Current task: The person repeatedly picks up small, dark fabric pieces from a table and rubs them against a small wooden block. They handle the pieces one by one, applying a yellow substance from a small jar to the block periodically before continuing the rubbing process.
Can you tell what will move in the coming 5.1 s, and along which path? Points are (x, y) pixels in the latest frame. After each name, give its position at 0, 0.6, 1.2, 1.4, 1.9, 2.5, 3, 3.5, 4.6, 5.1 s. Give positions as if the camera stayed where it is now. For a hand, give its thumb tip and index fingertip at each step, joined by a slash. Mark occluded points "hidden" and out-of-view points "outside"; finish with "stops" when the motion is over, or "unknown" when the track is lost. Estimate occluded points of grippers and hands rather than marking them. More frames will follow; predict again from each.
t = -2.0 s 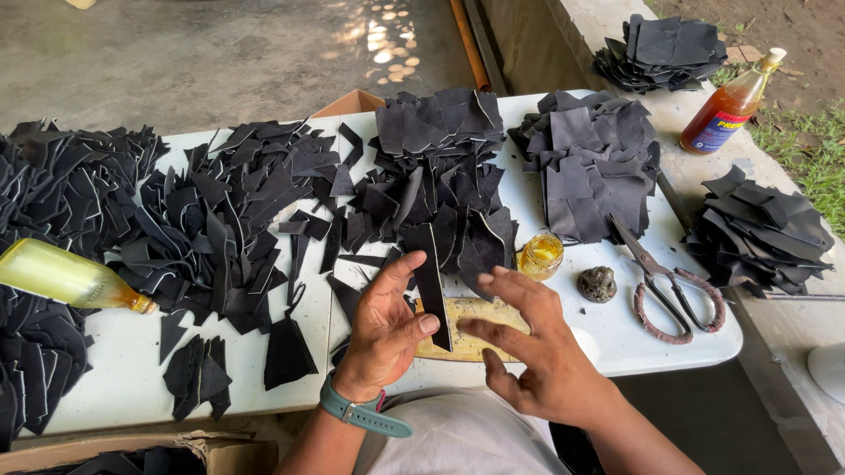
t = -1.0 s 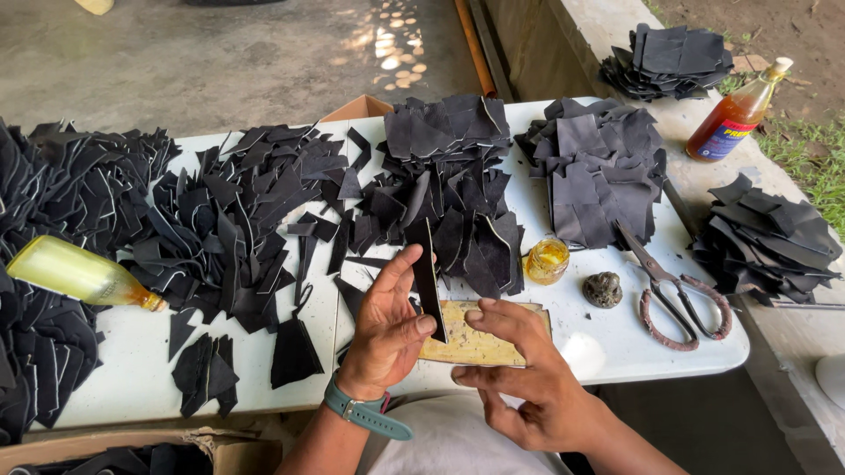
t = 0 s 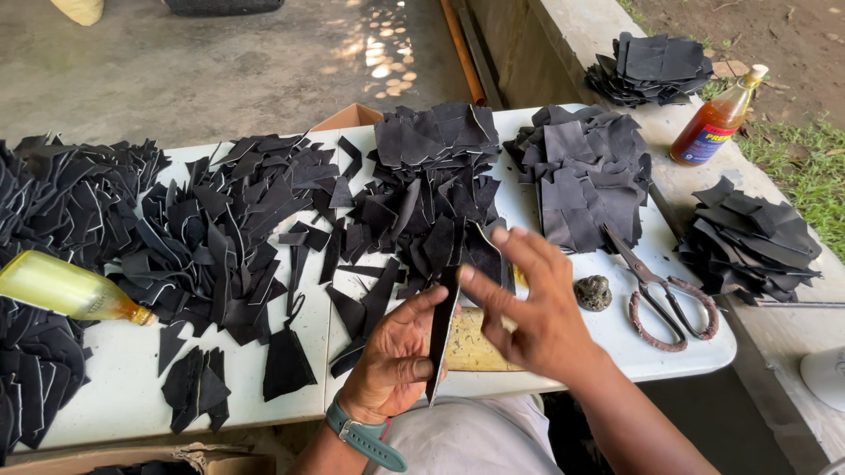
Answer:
tapered black fabric piece: (442, 330) (434, 316) (436, 326) (426, 310) (327, 263) (369, 226) stops
tapered black fabric piece: (380, 293) (380, 293) (380, 293) (380, 293) (380, 293) (380, 293) (400, 281) (399, 276) (397, 333) (429, 343)
left hand: (428, 367)/(446, 291) (427, 349)/(433, 278) (426, 352)/(436, 290) (421, 334)/(424, 276) (325, 269)/(313, 256) (359, 239)/(372, 216) (388, 309)/(374, 292) (390, 292)/(381, 251) (414, 312)/(418, 280) (429, 323)/(436, 287)
right hand: (494, 305)/(466, 275) (478, 383)/(447, 356) (478, 319)/(458, 280) (471, 348)/(446, 307) (485, 373)/(468, 327) (491, 367)/(478, 323) (545, 295)/(535, 270) (547, 290)/(553, 286) (534, 351)/(509, 284) (479, 347)/(465, 278)

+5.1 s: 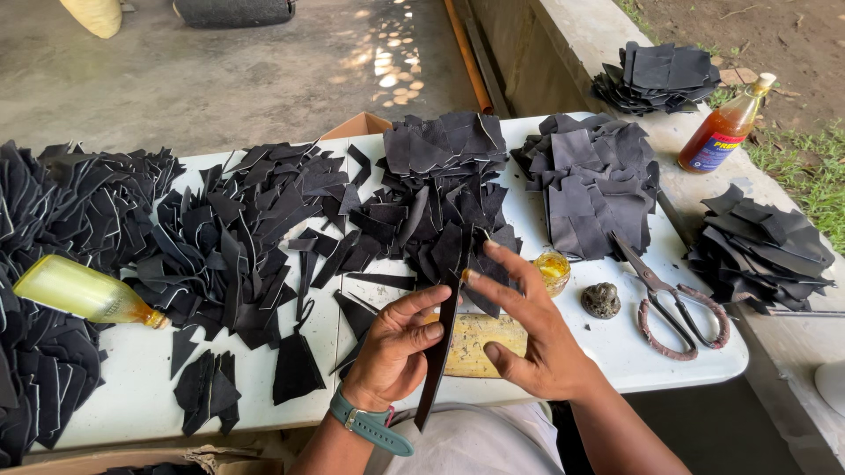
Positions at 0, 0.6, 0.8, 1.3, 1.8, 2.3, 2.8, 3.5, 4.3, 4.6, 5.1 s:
tapered black fabric piece: (440, 346) (432, 345) (437, 350) (440, 297) (434, 305) (420, 282) (430, 303) (425, 300) (424, 299) (433, 318) (401, 294)
left hand: (438, 328)/(445, 292) (432, 324)/(438, 287) (435, 327)/(441, 288) (442, 319)/(439, 292) (436, 324)/(436, 298) (434, 324)/(413, 266) (427, 339)/(427, 282) (423, 336)/(425, 277) (422, 336)/(425, 276) (427, 358)/(433, 288) (397, 301)/(393, 263)
right hand: (488, 352)/(474, 283) (480, 384)/(461, 322) (468, 358)/(457, 283) (454, 358)/(472, 282) (499, 364)/(459, 298) (465, 386)/(451, 314) (468, 390)/(447, 328) (463, 431)/(440, 393) (464, 440)/(438, 402) (467, 347)/(460, 291) (473, 430)/(450, 393)

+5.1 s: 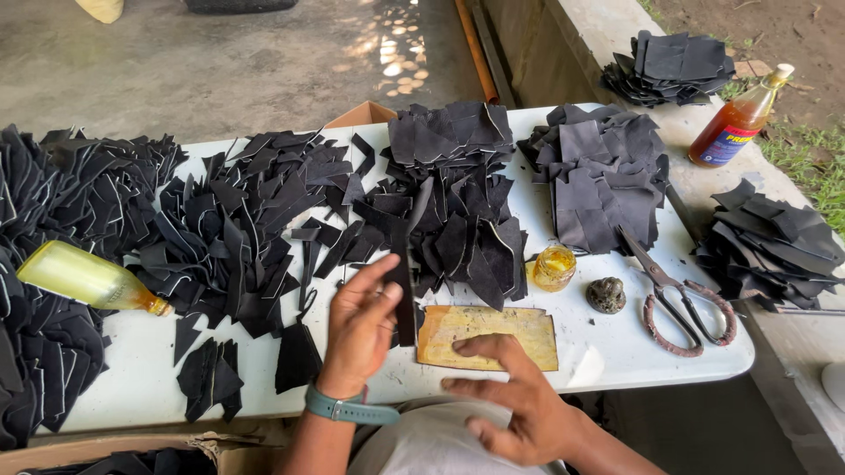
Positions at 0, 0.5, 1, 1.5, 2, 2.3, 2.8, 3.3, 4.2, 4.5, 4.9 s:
tapered black fabric piece: (403, 284) (388, 214) (375, 216) stops
tapered black fabric piece: hidden (392, 327) (392, 327) (391, 315) (376, 301) (375, 306) (439, 331) (435, 341) (430, 316) (433, 312) (432, 309)
left hand: (399, 290)/(395, 253) (406, 233)/(407, 226) (390, 257)/(401, 245) (398, 331)/(388, 319) (374, 284)/(371, 286) (375, 290)/(362, 255) (437, 307)/(440, 270) (436, 311)/(441, 275) (432, 311)/(433, 286) stops
right hand: (474, 421)/(451, 384) (497, 358)/(492, 318) (533, 317)/(539, 285) (555, 283)/(544, 261) (559, 291)/(564, 283) (566, 290)/(561, 261) (488, 370)/(465, 306) (476, 339)/(462, 284) (571, 283)/(564, 252) (565, 291)/(553, 276) (569, 291)/(564, 255)

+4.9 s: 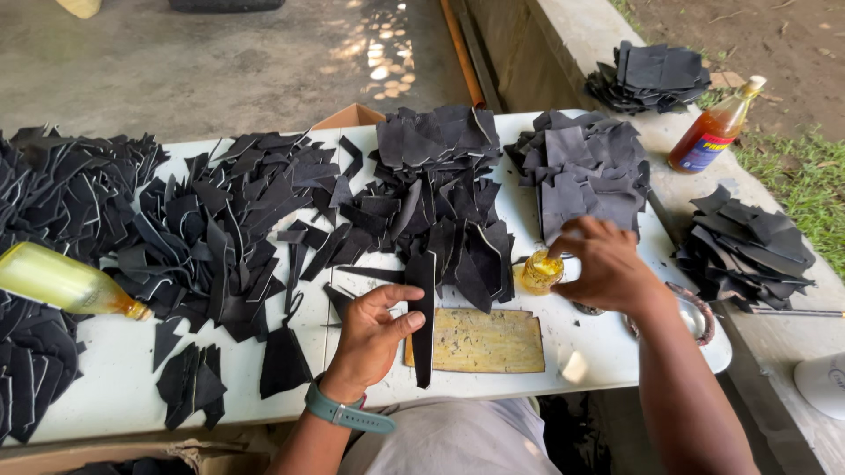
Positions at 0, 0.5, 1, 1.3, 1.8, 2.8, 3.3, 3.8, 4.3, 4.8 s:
tapered black fabric piece: (421, 314) (435, 311) (426, 294) (424, 288) (427, 296) (399, 279) (406, 275) (405, 284) (423, 312) (423, 338)
left hand: (422, 318)/(421, 294) (429, 327)/(432, 281) (425, 323)/(422, 257) (425, 322)/(417, 248) (429, 331)/(420, 261) (411, 314)/(402, 275) (418, 321)/(402, 280) (403, 321)/(396, 277) (415, 331)/(414, 280) (406, 361)/(417, 293)
right hand: (555, 293)/(550, 256) (487, 391)/(453, 326) (472, 400)/(444, 353) (468, 394)/(445, 349) (463, 370)/(447, 319) (467, 398)/(443, 356) (461, 379)/(433, 336) (467, 397)/(429, 375) (468, 381)/(424, 360) (493, 289)/(462, 257)

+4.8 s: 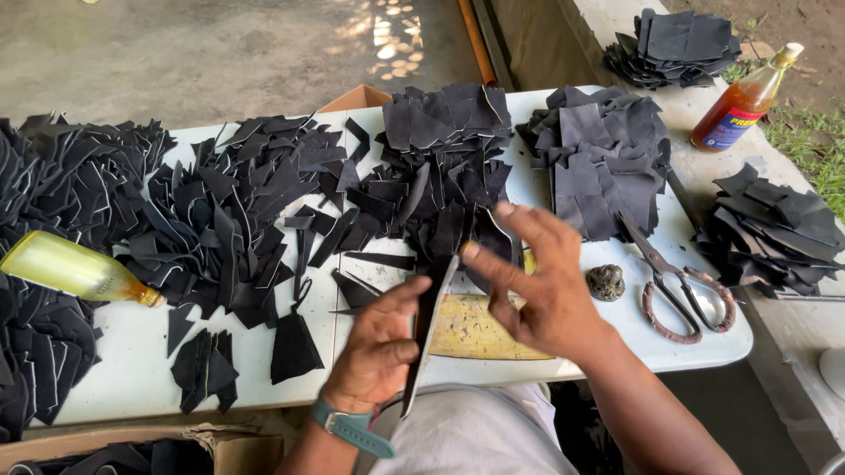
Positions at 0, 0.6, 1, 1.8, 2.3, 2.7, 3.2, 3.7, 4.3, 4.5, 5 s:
tapered black fabric piece: (430, 327) (389, 281) (365, 193) (374, 209) (381, 218) (381, 218) hidden hidden hidden hidden hidden
long black fabric strip: (333, 237) (333, 237) hidden hidden (343, 204) (330, 192) (354, 191) (342, 235) (332, 228) (326, 277) (390, 291)
left hand: (413, 350)/(425, 282) (383, 270)/(377, 250) (361, 207)/(353, 192) (364, 217)/(354, 200) (340, 200)/(340, 194) (302, 195)/(304, 190) (362, 181)/(362, 182) (344, 253)/(331, 233) (312, 249)/(306, 234) (320, 260)/(302, 225) (394, 276)/(396, 257)
right hand: (503, 277)/(471, 244) (507, 332)/(499, 279) (498, 341)/(488, 287) (489, 346)/(476, 300) (495, 343)/(483, 296) (493, 343)/(480, 299) (491, 344)/(479, 301) (488, 345)/(473, 305) (504, 323)/(496, 283) (543, 266)/(538, 230) (565, 282)/(548, 265)

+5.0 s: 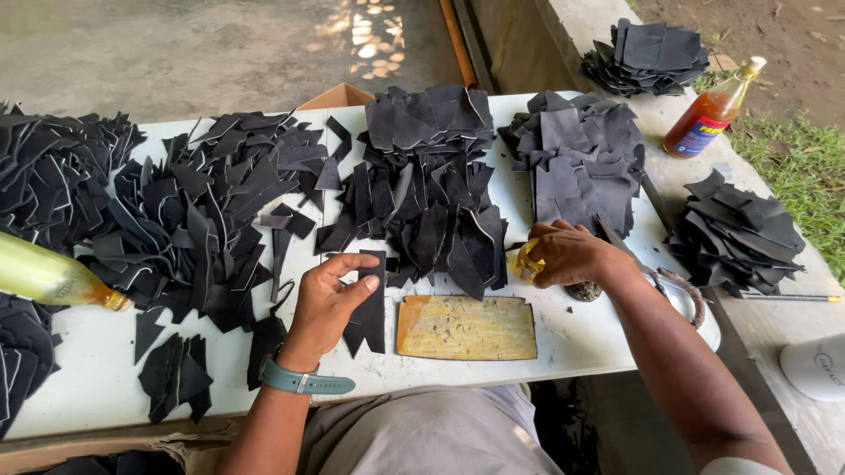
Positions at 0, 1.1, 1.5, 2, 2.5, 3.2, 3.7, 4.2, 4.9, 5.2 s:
long black fabric strip: (372, 300) (395, 309) (404, 318) (433, 336) (432, 338) (438, 322) (425, 289) (420, 294) (411, 270) (399, 256)
left hand: (376, 284)/(377, 264) (396, 301)/(392, 277) (400, 301)/(402, 275) (432, 310)/(436, 271) (432, 314)/(439, 276) (431, 317)/(435, 274) (418, 315)/(417, 287) (416, 315)/(415, 281) (422, 310)/(411, 261) (415, 304)/(396, 249)
right hand: (543, 287)/(526, 270) (549, 289)/(556, 282) (551, 274)/(561, 237) (484, 359)/(469, 289) (483, 349)/(467, 292) (473, 370)/(462, 320) (549, 290)/(535, 274) (552, 282)/(541, 243) (466, 382)/(437, 286) (458, 378)/(431, 300)

